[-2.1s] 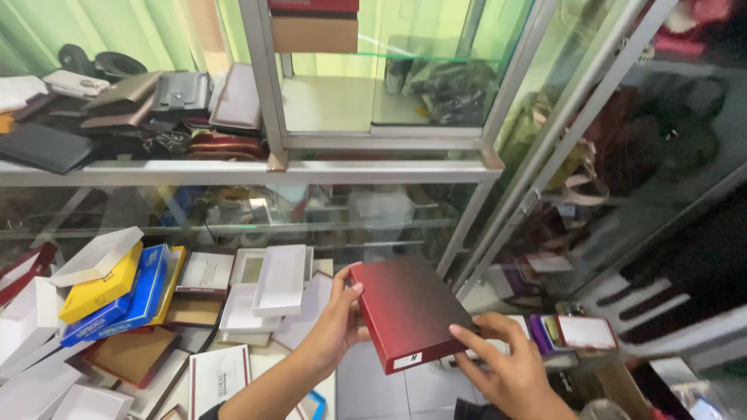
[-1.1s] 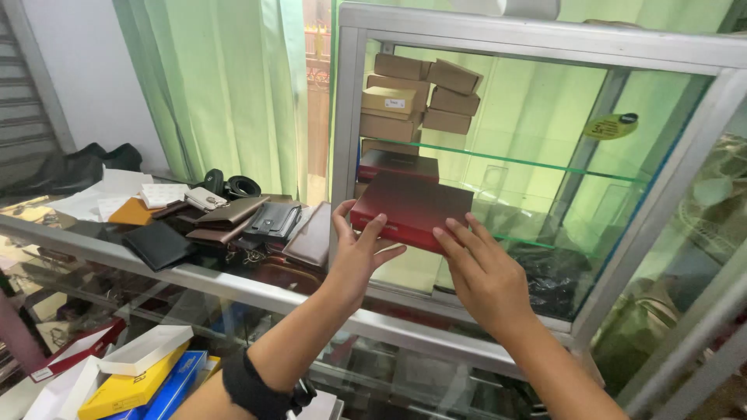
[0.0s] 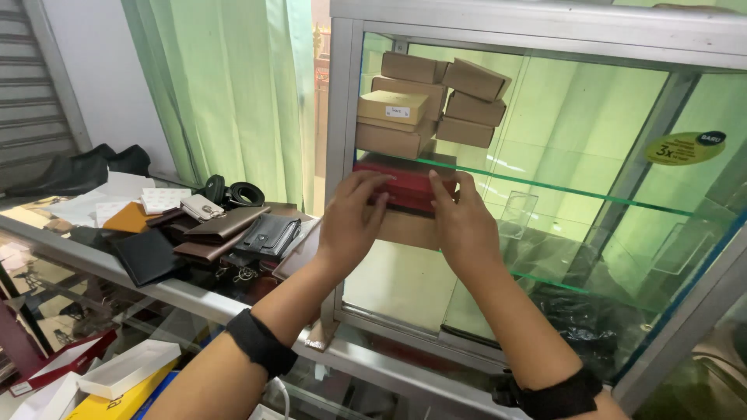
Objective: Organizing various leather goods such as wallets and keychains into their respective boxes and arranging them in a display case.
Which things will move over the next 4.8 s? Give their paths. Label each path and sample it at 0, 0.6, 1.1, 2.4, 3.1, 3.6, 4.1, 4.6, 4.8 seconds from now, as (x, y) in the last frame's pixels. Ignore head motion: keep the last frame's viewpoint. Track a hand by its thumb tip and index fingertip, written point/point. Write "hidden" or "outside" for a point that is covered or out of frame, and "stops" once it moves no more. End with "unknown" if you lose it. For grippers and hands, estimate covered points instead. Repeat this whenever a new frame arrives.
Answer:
left hand: (385, 196)/(387, 177) (385, 215)/(398, 176) (359, 359)/(358, 348) unknown
right hand: (434, 206)/(430, 175) (447, 210)/(443, 163) (437, 326)/(442, 290) outside outside outside outside outside outside

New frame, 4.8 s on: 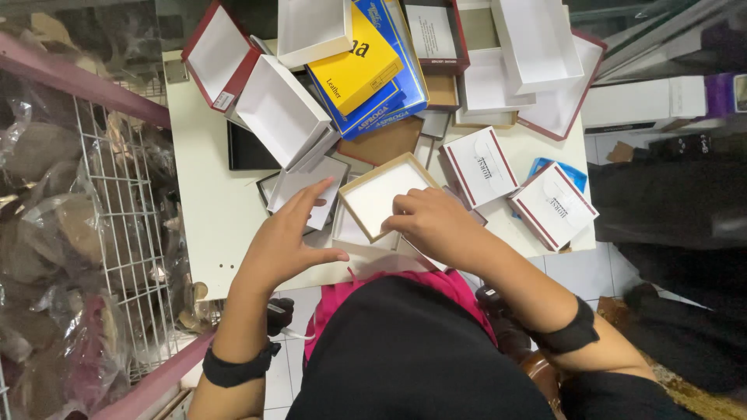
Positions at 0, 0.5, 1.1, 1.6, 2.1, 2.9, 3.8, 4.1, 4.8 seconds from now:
tan box base with white interior: (386, 196) (350, 234) (314, 241) (317, 213) (356, 185) (351, 192) (334, 149) (321, 154) (318, 153)
tan box lid: (484, 119) (484, 119) (498, 121) (465, 130) (434, 176) (474, 165) (478, 152) stops
left hand: (349, 258)/(330, 177) (332, 230)/(333, 190) (290, 235)/(286, 208) (297, 204)/(294, 183) (338, 183)/(338, 159) (335, 193)/(333, 172) (312, 128)/(309, 104) (301, 126)/(297, 110) (295, 123)/(291, 111)
right hand: (398, 234)/(388, 233) (397, 257)/(379, 254) (459, 137)/(466, 132) (487, 165)/(492, 151) (468, 225)/(464, 216) (493, 183)/(489, 171) outside outside outside

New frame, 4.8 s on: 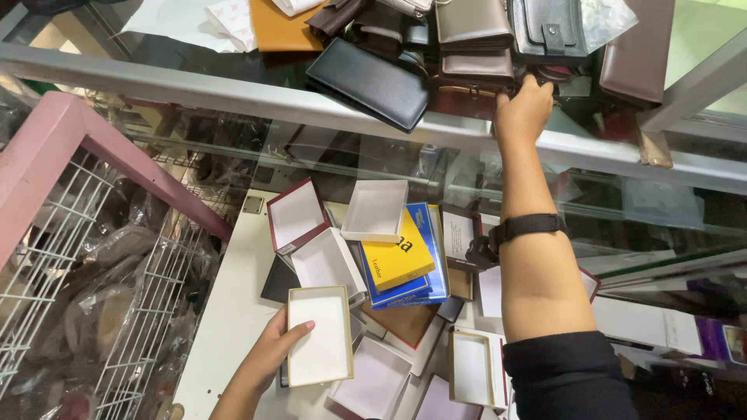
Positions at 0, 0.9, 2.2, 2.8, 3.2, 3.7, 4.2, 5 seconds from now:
tan box base with white interior: (319, 335) (331, 321) (345, 375) (339, 389) outside outside outside outside
black studded key wallet: (531, 79) (527, 154) (329, 396) outside outside outside outside outside
left hand: (310, 323)/(310, 305) (319, 309)/(321, 283) (325, 380)/(322, 328) (301, 365)/(323, 331) (332, 387)/(359, 362) (333, 382)/(354, 359) (339, 388)/(357, 375) (338, 382)/(352, 374)
right hand: (498, 95)/(523, 82) (564, 202)/(566, 186) outside outside (361, 398)/(352, 385) (367, 398)/(368, 385) (375, 403)/(362, 386) (380, 398)/(359, 380)

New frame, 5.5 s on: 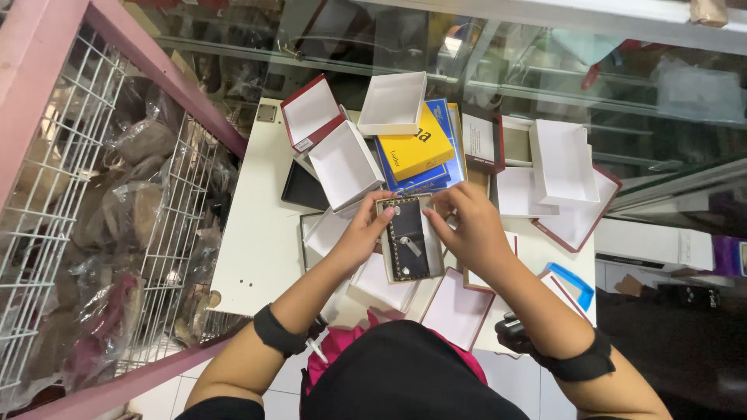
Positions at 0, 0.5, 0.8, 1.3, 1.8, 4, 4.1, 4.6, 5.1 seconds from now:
tan box base with white interior: (410, 238) (402, 236) (404, 234) (420, 225) (383, 211) (359, 196) (367, 204) (396, 213) (404, 227)
black studded key wallet: (406, 239) (418, 220) (421, 213) (444, 201) outside outside outside hidden hidden
gray leather key pouch: hidden hidden hidden hidden outside outside outside (404, 218) (404, 230)
left hand: (392, 211)/(397, 199) (390, 212)/(396, 195) (389, 212)/(394, 194) (395, 199)/(402, 183) (355, 185)/(363, 172) (341, 197)/(337, 180) (342, 194)/(341, 178) (375, 179)/(387, 174) (398, 209)/(389, 182)
right hand: (425, 217)/(429, 194) (409, 238)/(410, 178) (415, 231)/(426, 170) (441, 190)/(453, 157) outside outside outside (408, 203)/(393, 185) (404, 212)/(396, 189)

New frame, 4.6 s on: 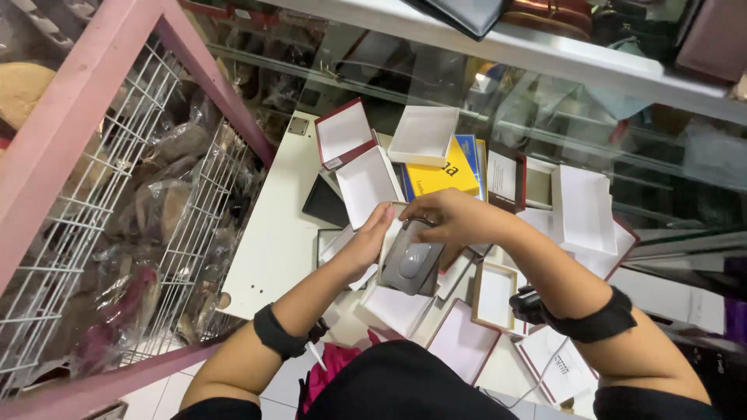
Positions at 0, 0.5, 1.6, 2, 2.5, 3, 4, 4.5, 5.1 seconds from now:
tan box base with white interior: (403, 247) (409, 263) (415, 253) (417, 249) (417, 243) (415, 248) (394, 255) (400, 256) (405, 260)
tan box lid: (495, 296) (495, 296) (495, 296) (495, 296) (495, 296) (495, 296) (496, 299) (497, 282) (424, 240)
gray leather key pouch: (411, 258) (409, 270) (419, 259) (439, 236) (450, 254) (415, 242) (391, 258) (399, 257) hidden
left hand: (387, 212)/(399, 207) (406, 245)/(400, 216) (408, 245)/(395, 210) (400, 232)/(399, 209) (394, 227)/(397, 208) (402, 234)/(401, 211) (398, 252)/(395, 228) (384, 232)/(390, 223) (375, 222)/(390, 213)
right hand: (417, 243)/(404, 223) (411, 252)/(406, 227) (415, 248)/(425, 225) (438, 257)/(427, 214) (455, 276)/(427, 234) (408, 266)/(411, 231) (477, 328)/(491, 300) (501, 309)/(491, 283) (467, 241)/(458, 241)

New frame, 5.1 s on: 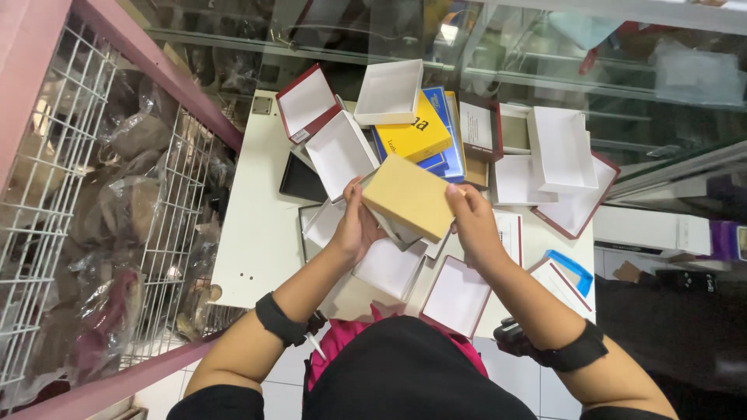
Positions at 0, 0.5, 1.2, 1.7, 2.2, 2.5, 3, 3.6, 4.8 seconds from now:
tan box base with white interior: (394, 222) (398, 212) (406, 214) (410, 222) (417, 242) (410, 232) (407, 228) (403, 221) (403, 237)
tan box lid: (410, 197) (398, 202) (404, 205) (412, 219) (418, 240) (411, 229) (411, 221) (430, 220) (499, 235)
left hand: (357, 187)/(372, 176) (391, 201)/(368, 178) (401, 216)/(374, 174) (406, 235)/(387, 176) (413, 229)/(403, 196) (406, 222)/(397, 192) (383, 200)/(393, 193) (378, 195)/(405, 193) (389, 223)/(393, 214)
right hand: (454, 191)/(446, 193) (436, 201)/(445, 188) (408, 258)/(402, 186) (423, 219)/(421, 171) (426, 203)/(423, 196) (425, 216)/(422, 203) (398, 244)/(431, 180) (424, 226)/(441, 184) (397, 255)/(414, 208)

